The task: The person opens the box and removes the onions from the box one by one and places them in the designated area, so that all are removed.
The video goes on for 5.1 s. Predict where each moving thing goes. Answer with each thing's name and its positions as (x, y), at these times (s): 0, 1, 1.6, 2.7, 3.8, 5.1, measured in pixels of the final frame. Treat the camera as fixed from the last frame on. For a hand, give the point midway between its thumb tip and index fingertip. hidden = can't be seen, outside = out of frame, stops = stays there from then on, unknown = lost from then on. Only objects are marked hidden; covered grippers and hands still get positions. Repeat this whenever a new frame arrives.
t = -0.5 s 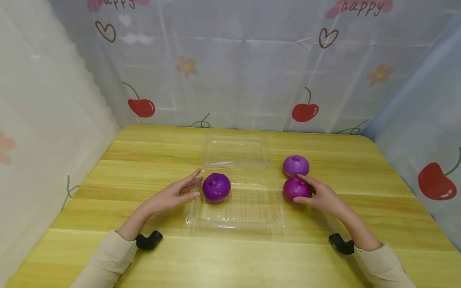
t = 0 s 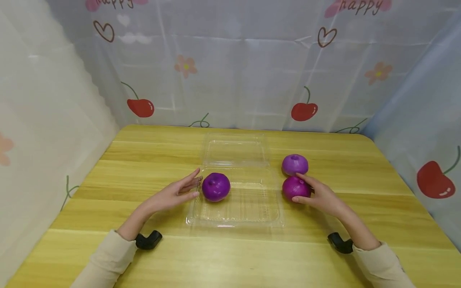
dark purple onion: (215, 186) (215, 186) (215, 186) (215, 186) (214, 192) (248, 176)
right hand: (296, 185) (291, 177) (250, 170) (213, 180) (214, 190) (248, 174)

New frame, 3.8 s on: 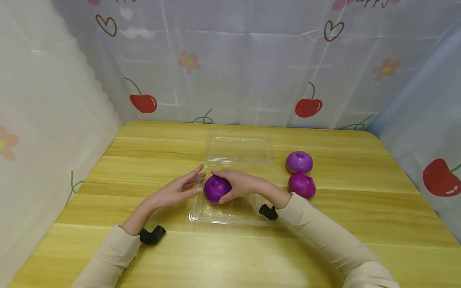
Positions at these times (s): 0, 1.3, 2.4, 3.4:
dark purple onion: (218, 189) (251, 173) (325, 164) (327, 175)
right hand: (217, 186) (252, 171) (327, 161) (329, 172)

